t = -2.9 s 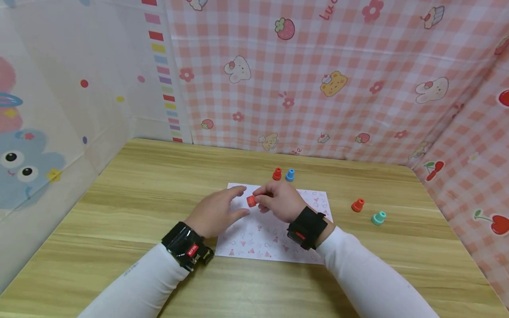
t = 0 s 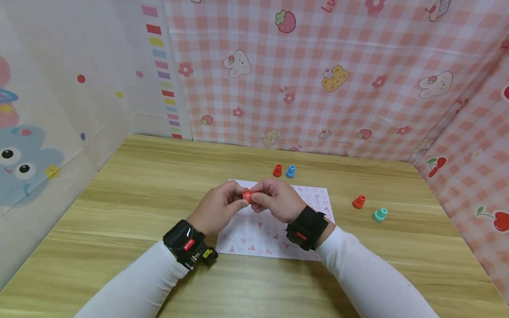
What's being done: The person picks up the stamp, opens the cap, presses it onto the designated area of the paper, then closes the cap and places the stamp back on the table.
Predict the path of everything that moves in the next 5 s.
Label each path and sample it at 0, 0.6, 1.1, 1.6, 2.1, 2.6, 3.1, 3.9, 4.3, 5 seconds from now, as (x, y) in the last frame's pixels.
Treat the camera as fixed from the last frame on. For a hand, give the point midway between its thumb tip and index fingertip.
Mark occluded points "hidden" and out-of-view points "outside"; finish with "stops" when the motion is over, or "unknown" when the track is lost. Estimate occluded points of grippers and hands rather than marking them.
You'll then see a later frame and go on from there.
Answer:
red stamp: (249, 195) (249, 195) (262, 184) (272, 183) (272, 192) stops
red stamp cap: (246, 195) (246, 194) (240, 190) (237, 187) (237, 186) (238, 188) stops
left hand: (247, 198) (247, 197) (243, 193) (240, 188) (240, 189) (241, 189) (241, 190) stops
right hand: (250, 195) (250, 193) (259, 183) (270, 177) (269, 189) stops

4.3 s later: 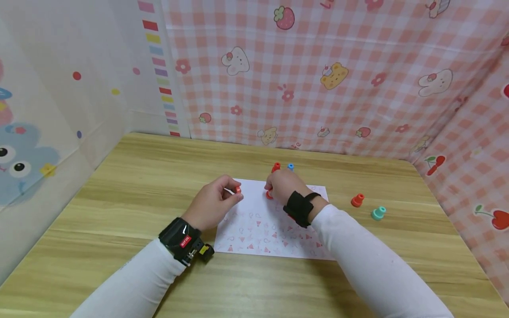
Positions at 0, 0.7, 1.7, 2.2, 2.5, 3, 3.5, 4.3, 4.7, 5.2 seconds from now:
red stamp: (270, 194) (270, 194) (271, 183) (258, 197) (255, 198) (255, 200) (253, 201) (302, 171) (304, 174) (303, 176)
red stamp cap: (238, 189) (238, 190) (240, 191) (246, 195) (248, 197) (250, 199) (249, 200) (301, 172) hidden hidden
left hand: (241, 192) (241, 192) (243, 192) (249, 195) (250, 197) (251, 198) (251, 201) (240, 191) unknown
right hand: (266, 189) (266, 189) (271, 180) (260, 194) (258, 195) (256, 198) (255, 199) (300, 167) (303, 169) (301, 171)

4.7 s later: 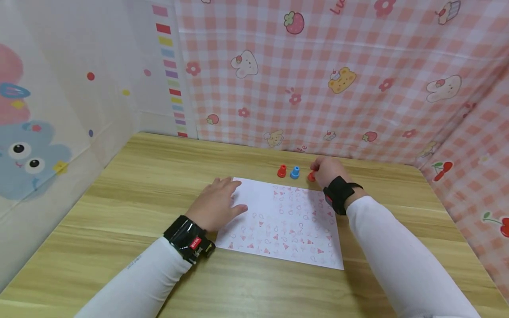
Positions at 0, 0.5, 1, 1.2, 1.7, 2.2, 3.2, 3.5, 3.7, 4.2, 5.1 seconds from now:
red stamp: (364, 204) (364, 204) (364, 204) (364, 204) (364, 204) (362, 205) (317, 189) (297, 190) (287, 191) (272, 199) (272, 203)
red stamp cap: hidden hidden hidden hidden hidden hidden (314, 189) (293, 190) (282, 190) (265, 200) (262, 202)
right hand: (309, 172) (307, 173) (307, 171) (316, 170) (349, 183) (350, 193) (314, 183) (295, 185) (285, 187) (269, 196) (264, 201)

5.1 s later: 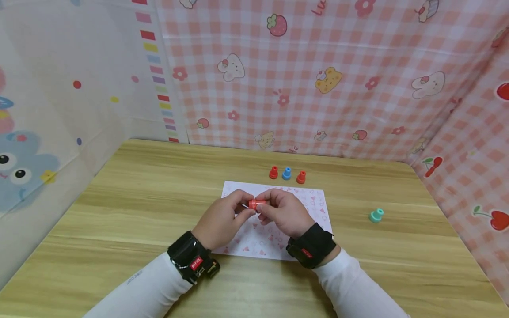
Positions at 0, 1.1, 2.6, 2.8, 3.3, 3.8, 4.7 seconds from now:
red stamp: (258, 204) (256, 206) (256, 205) (257, 205) (272, 188) (267, 199) (266, 202)
red stamp cap: (251, 204) (250, 206) (249, 206) (248, 205) (231, 188) stops
left hand: (254, 204) (252, 208) (252, 207) (251, 206) (234, 189) stops
right hand: (254, 203) (252, 204) (253, 204) (253, 203) (268, 186) (263, 194) (262, 199)

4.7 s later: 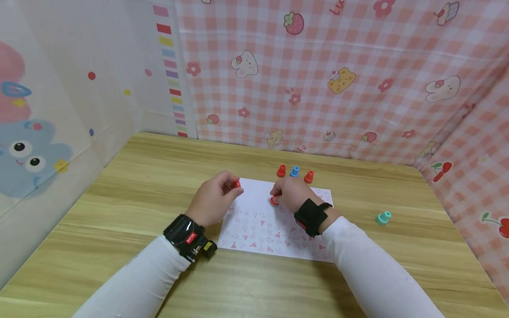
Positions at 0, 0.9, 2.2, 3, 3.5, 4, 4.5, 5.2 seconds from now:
red stamp: (274, 201) (274, 201) (274, 201) (280, 187) (268, 193) (263, 200) stops
red stamp cap: (238, 184) (238, 186) (238, 187) (240, 188) (254, 195) (256, 199) stops
left hand: (241, 185) (242, 188) (242, 188) (244, 189) (256, 196) (259, 201) stops
right hand: (270, 196) (270, 197) (270, 197) (279, 182) (269, 193) (264, 198) stops

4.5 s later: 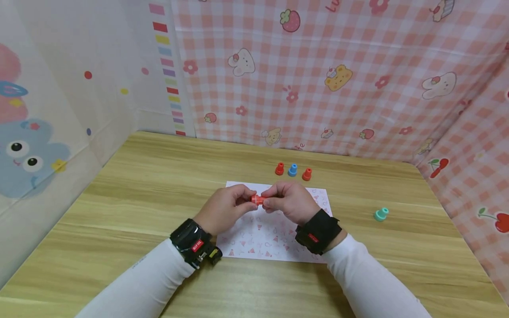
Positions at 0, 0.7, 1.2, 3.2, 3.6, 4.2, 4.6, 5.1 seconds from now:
red stamp: (259, 201) (258, 200) (307, 174) (324, 179) stops
red stamp cap: (254, 200) (254, 200) (305, 176) hidden hidden hidden hidden hidden
mint green stamp: (381, 214) (381, 214) (381, 214) (381, 215) (380, 216) (359, 204) (345, 196) (326, 185)
left hand: (257, 201) (257, 202) (245, 192) unknown
right hand: (261, 198) (260, 198) (304, 170) (366, 204) (368, 208) (368, 192) (353, 181) (319, 174)

